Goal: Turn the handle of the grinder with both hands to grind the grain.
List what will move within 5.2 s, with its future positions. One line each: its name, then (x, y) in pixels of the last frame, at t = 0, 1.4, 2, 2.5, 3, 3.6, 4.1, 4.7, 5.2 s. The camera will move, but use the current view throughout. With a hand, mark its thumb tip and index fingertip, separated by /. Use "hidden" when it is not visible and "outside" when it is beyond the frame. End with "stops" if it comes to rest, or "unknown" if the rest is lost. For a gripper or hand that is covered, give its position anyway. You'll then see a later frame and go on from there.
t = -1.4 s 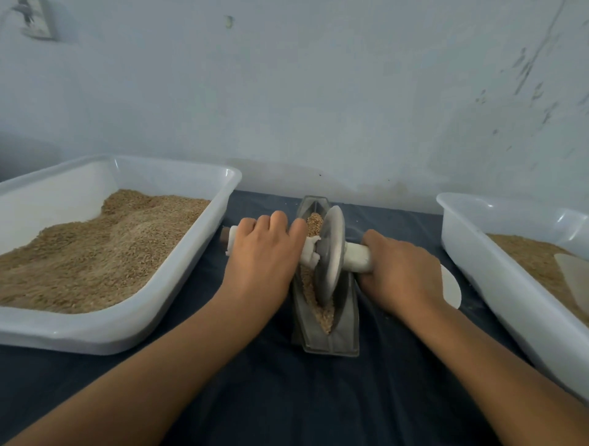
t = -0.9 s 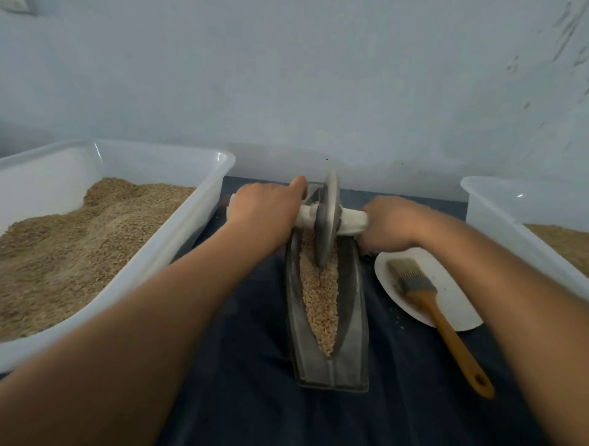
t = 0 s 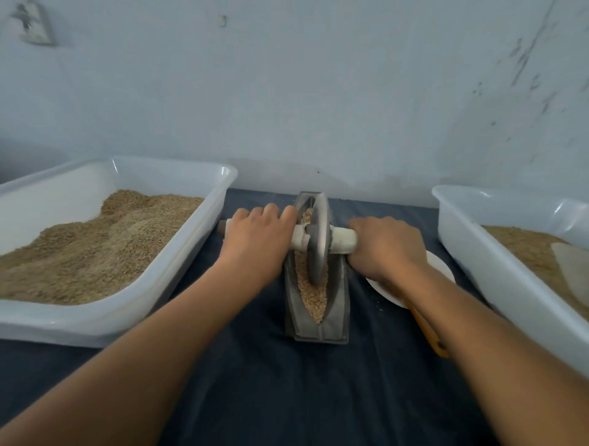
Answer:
metal grinding wheel with white-wrapped handles: (318, 239) (318, 225) (321, 228) (323, 252) (321, 248) (312, 223) (316, 229) (319, 254) (314, 244)
left hand: (275, 248)/(289, 217) (276, 225)/(286, 205) (272, 225)/(285, 202) (270, 256)/(288, 193) (264, 253)/(282, 205) (270, 224)/(275, 216) (276, 224)/(283, 207) (270, 265)/(281, 208) (277, 247)/(283, 221)
right hand: (351, 249)/(353, 242) (349, 245)/(348, 238) (349, 245)/(349, 240) (359, 258)/(368, 254) (362, 255)/(366, 249) (353, 241)/(352, 237) (345, 241)/(345, 234) (358, 265)/(366, 254) (350, 250)/(354, 240)

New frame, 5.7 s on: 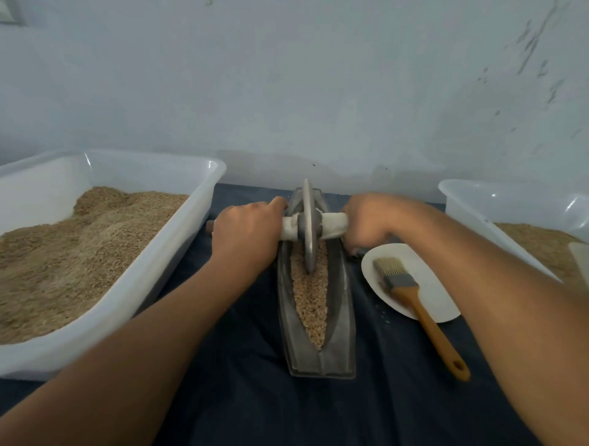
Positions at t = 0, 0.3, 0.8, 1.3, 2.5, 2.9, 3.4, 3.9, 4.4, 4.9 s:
metal grinding wheel with white-wrapped handles: (308, 226) (310, 227) (306, 242) (302, 259) (311, 239) (315, 254) (307, 244) (312, 222) (316, 241) (316, 257)
left hand: (273, 224)/(280, 205) (277, 223)/(287, 201) (264, 255)/(288, 210) (269, 280)/(276, 220) (286, 237)/(297, 196) (275, 264)/(290, 201) (276, 248)/(287, 209) (276, 217)/(289, 194) (275, 245)/(289, 206) (272, 271)/(287, 208)
right hand: (350, 252)/(355, 241) (348, 254)/(355, 242) (354, 257)/(358, 240) (356, 267)/(359, 243) (354, 249)/(354, 238) (359, 263)/(365, 249) (357, 252)/(357, 239) (345, 248)/(351, 241) (352, 253)/(358, 242) (356, 267)/(366, 254)

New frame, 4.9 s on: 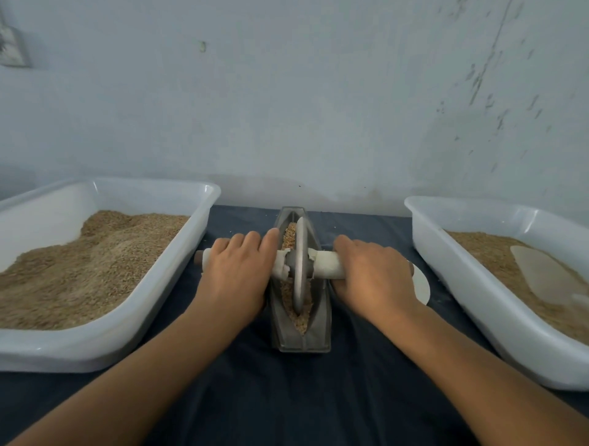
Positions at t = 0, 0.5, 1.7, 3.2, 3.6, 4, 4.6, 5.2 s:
metal grinding wheel with white-wrapped handles: (301, 264) (298, 242) (301, 262) (299, 258) (292, 259) (299, 246) (295, 251) (298, 260)
left hand: (263, 277)/(275, 223) (262, 238)/(271, 218) (263, 271)/(280, 207) (265, 267)/(272, 239) (266, 263)/(269, 241) (264, 243)/(271, 225) (264, 256)/(272, 227) (266, 265)/(271, 232)
right hand: (334, 271)/(342, 260) (330, 258)/(332, 253) (331, 271)/(337, 261) (335, 268)/(338, 253) (332, 263)/(332, 248) (330, 259)/(330, 253) (333, 258)/(334, 249) (331, 266)/(337, 254)

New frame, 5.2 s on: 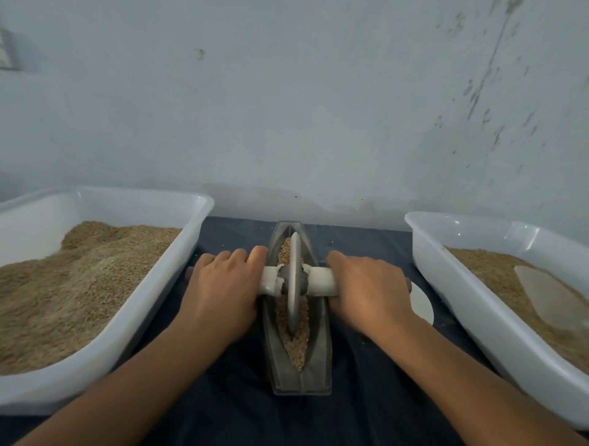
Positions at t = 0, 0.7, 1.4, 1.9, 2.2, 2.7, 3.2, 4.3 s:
metal grinding wheel with white-wrapped handles: (294, 280) (291, 258) (295, 284) (293, 272) (288, 258) (295, 263) (303, 285) (293, 255)
left hand: (260, 286)/(267, 250) (262, 254)/(269, 228) (248, 307)/(263, 260) (256, 272)/(267, 247) (263, 253)/(270, 232) (253, 262)/(266, 236) (253, 289)/(261, 273) (251, 251)/(254, 244)
right hand: (330, 287)/(336, 275) (327, 278)/(324, 268) (334, 296)/(338, 277) (329, 281)/(332, 271) (326, 277)/(325, 268) (325, 276)/(326, 268) (334, 297)/(340, 285) (325, 267)/(323, 260)

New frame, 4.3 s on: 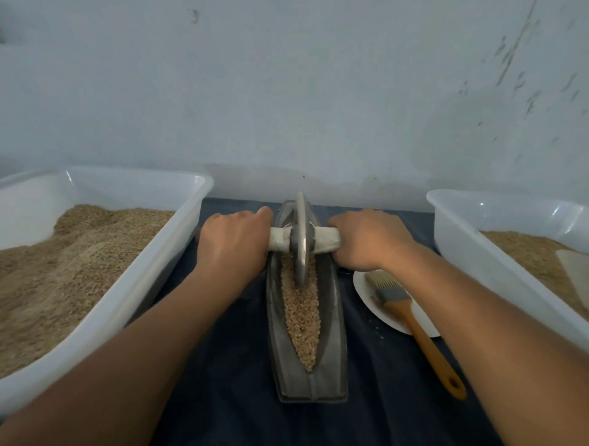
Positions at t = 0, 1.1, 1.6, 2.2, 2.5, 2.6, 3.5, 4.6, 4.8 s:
metal grinding wheel with white-wrapped handles: (302, 239) (306, 277) (305, 245) (306, 240) (307, 254) (307, 261) (313, 273) (306, 239) (307, 244)
left hand: (255, 236)/(258, 228) (245, 295)/(258, 271) (255, 242)/(262, 230) (259, 235)/(263, 229) (256, 257)/(262, 241) (250, 262)/(259, 249) (246, 282)/(260, 265) (257, 228)/(262, 229) (254, 240)/(261, 236)
right hand: (337, 252)/(335, 244) (345, 286)/(352, 275) (338, 260)/(340, 251) (338, 259)/(335, 253) (340, 267)/(341, 260) (342, 272)/(345, 261) (348, 284)/(352, 271) (338, 264)/(334, 256) (340, 263)/(337, 254)

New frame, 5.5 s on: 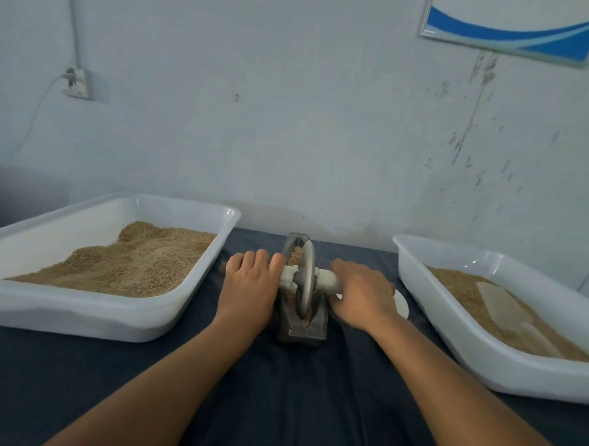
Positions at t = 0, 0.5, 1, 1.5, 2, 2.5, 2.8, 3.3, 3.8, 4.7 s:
metal grinding wheel with white-wrapped handles: (306, 279) (307, 277) (304, 264) (304, 259) (305, 272) (303, 277) (303, 271) (302, 258) (302, 258) (308, 269)
left hand: (266, 291)/(275, 269) (263, 277)/(273, 268) (266, 259)/(272, 257) (267, 252)/(273, 253) (266, 266)/(272, 262) (262, 282)/(268, 273) (266, 271)/(271, 263) (271, 256)/(273, 250) (269, 255)/(271, 248) (269, 268)/(276, 254)
right hand: (330, 292)/(332, 278) (330, 288)/(335, 280) (328, 279)/(326, 273) (329, 277)/(327, 272) (331, 282)/(334, 274) (334, 285)/(337, 275) (332, 279)/(332, 272) (328, 281)/(326, 273) (328, 272)/(324, 264) (332, 279)/(338, 270)

